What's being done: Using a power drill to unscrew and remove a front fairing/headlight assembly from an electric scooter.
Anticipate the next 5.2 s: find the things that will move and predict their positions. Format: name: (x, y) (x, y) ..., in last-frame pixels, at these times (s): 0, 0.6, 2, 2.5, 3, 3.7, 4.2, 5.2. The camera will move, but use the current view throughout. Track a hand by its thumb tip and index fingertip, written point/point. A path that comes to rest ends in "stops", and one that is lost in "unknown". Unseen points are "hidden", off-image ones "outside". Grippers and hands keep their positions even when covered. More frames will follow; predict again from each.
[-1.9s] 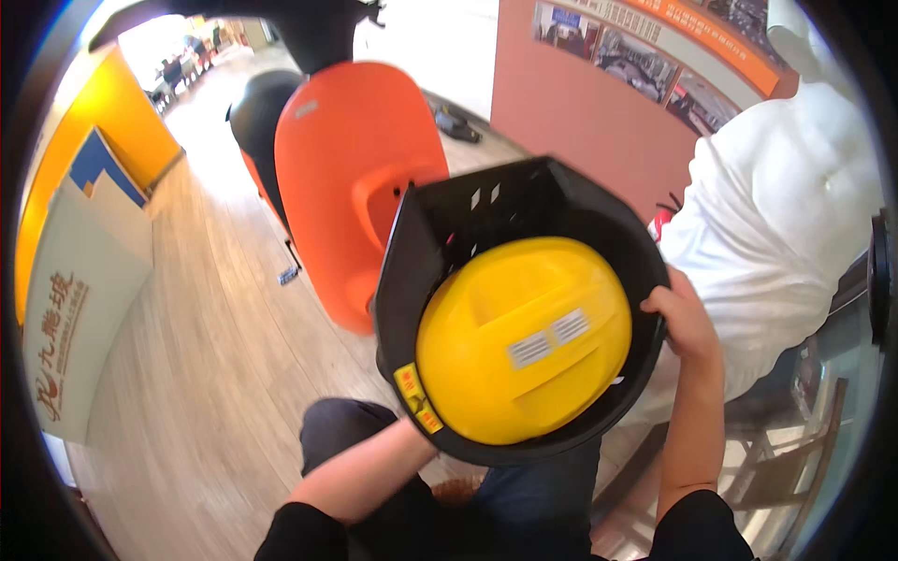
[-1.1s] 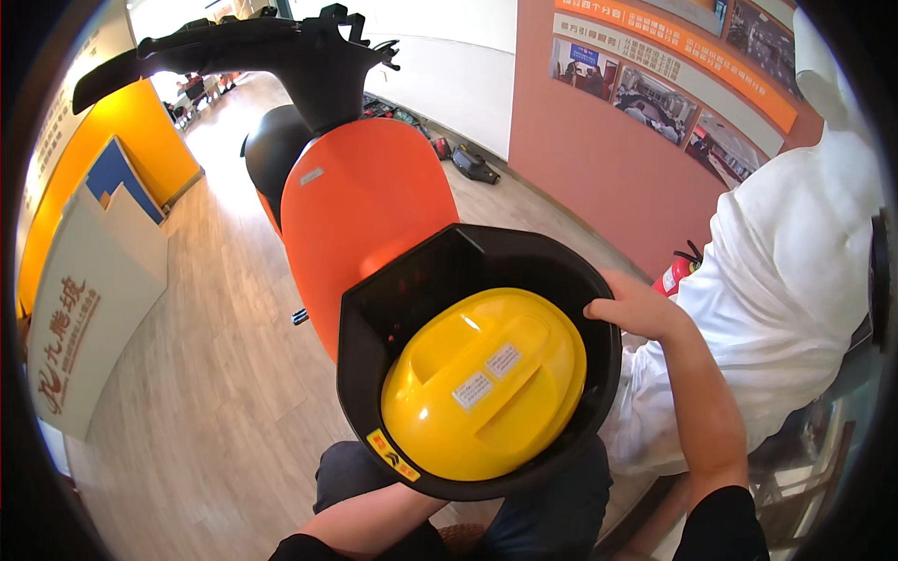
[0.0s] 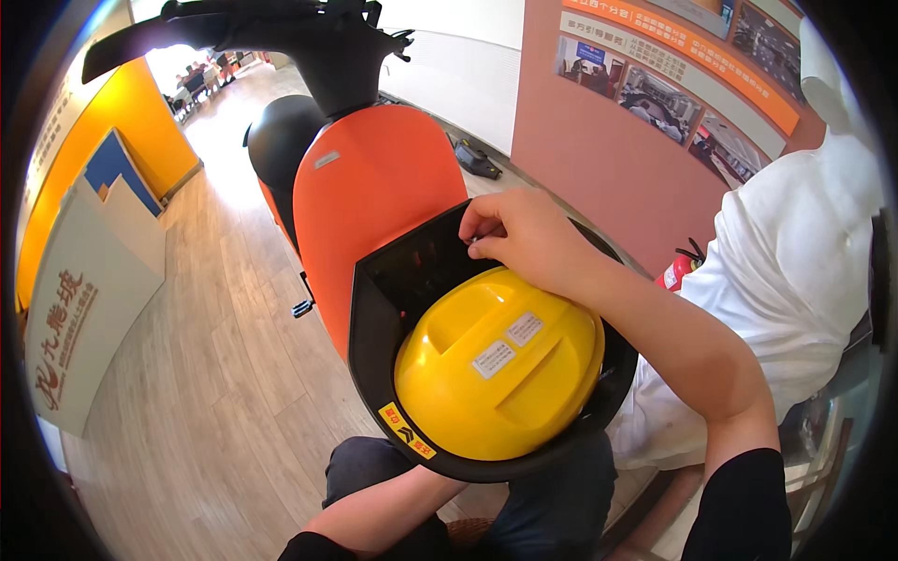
small metal bolt: (474, 241) (451, 250) (447, 248) (431, 260) stops
right hand: (479, 246)/(474, 238) (462, 258)/(457, 243) (454, 251)/(458, 242) (442, 261)/(441, 251) (440, 255)/(439, 248) (440, 253)/(442, 244) (440, 253)/(454, 248) (441, 257)/(450, 253)

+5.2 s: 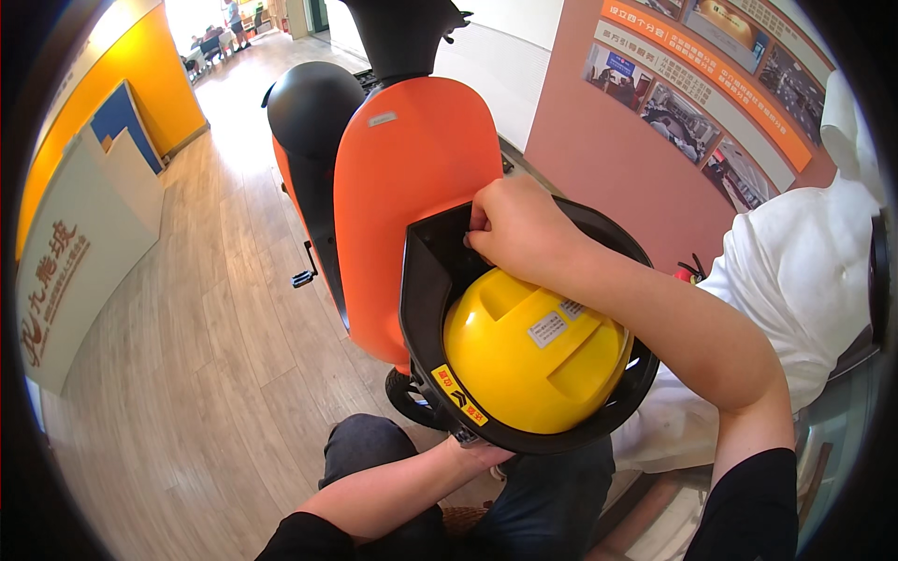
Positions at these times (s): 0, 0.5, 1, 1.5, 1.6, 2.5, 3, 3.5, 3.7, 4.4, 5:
black scooter basket with yellow helmet: hidden hidden (526, 329) (529, 328) (528, 327) hidden hidden (530, 325) (537, 324) (541, 319) (545, 317)
right hand: (477, 236)/(486, 234) (479, 239)/(481, 229) (480, 236)/(481, 228) (482, 233)/(485, 222) (481, 233)/(484, 222) (481, 231)/(486, 222) (481, 244)/(483, 228) (481, 231)/(481, 224) (483, 232)/(487, 225) (484, 226)/(490, 219) (488, 222)/(487, 221)

